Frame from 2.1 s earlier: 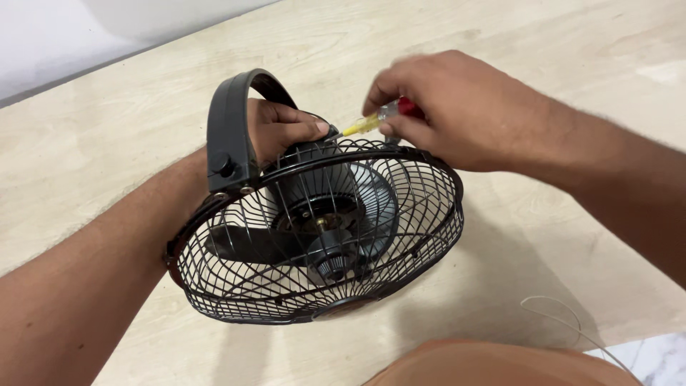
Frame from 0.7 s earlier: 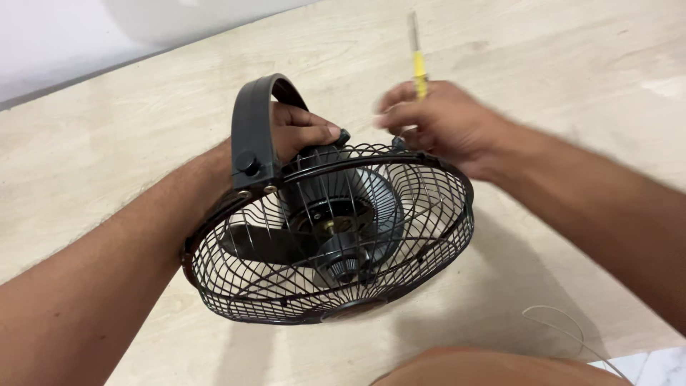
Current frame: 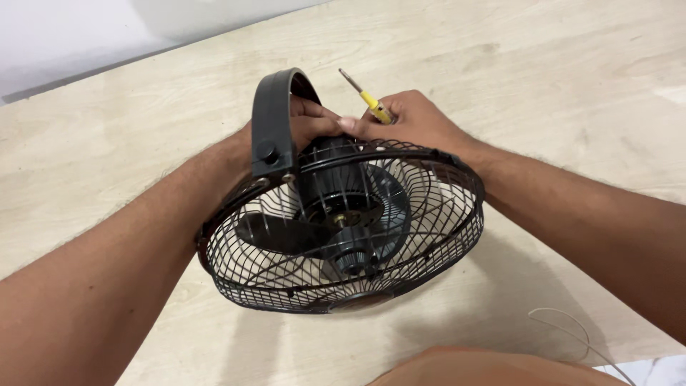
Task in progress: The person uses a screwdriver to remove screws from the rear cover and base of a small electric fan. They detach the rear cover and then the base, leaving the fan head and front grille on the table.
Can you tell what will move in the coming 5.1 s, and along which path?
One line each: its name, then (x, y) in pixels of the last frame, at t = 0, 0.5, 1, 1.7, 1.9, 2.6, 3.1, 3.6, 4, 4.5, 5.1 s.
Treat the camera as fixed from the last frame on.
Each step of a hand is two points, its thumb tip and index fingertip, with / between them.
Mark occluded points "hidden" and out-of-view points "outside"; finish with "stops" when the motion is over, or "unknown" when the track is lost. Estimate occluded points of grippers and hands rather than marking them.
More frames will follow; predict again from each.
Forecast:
small black electric fan: (341, 214) (345, 213) (350, 211) (349, 211) (345, 208) (349, 209) (346, 211) (357, 202) (360, 195) (376, 196) (357, 243)
yellow and red screwdriver: (373, 104) (373, 101) (380, 98) (377, 102) (382, 87) (386, 91) (372, 97) (381, 103) (380, 84) (399, 69) (530, 183)
left hand: (344, 125)/(350, 130) (338, 123)/(351, 130) (340, 122)/(350, 129) (343, 120)/(351, 126) (341, 121)/(351, 127) (342, 122)/(351, 130) (310, 116)/(311, 126) (221, 189)/(266, 176) (246, 126)/(287, 148) (263, 141)/(301, 156) (334, 173)/(351, 90)
right hand: (351, 129)/(371, 146) (354, 141)/(368, 138) (359, 135)/(375, 140) (360, 128)/(379, 141) (364, 132)/(363, 119) (365, 136)/(366, 128) (352, 135)/(355, 134) (374, 136)/(383, 137) (371, 121)/(385, 129) (397, 74)/(402, 107) (530, 200)/(511, 154)

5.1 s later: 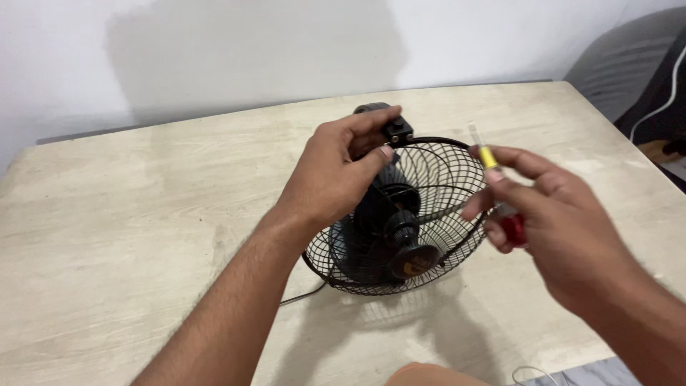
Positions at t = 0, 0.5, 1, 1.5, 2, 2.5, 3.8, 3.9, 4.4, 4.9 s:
yellow and red screwdriver: (493, 172) (456, 164) (444, 170) (434, 162) (427, 151) (491, 184) (481, 241) (483, 242) (487, 243) (482, 270)
left hand: (388, 150)/(397, 108) (398, 146)/(394, 109) (394, 144)/(388, 115) (402, 141)/(392, 113) (393, 135)/(391, 107) (344, 136)/(340, 107) (281, 373)/(295, 321) (295, 370)/(296, 322) (321, 335)/(310, 298) (407, 366)/(345, 304)
right hand: (495, 175)/(479, 160) (449, 173)/(442, 156) (436, 179)/(433, 160) (433, 172)/(440, 167) (426, 154)/(421, 163) (495, 191)/(477, 182) (470, 250)/(471, 206) (471, 250)/(472, 202) (475, 252)/(477, 199) (476, 276)/(463, 221)

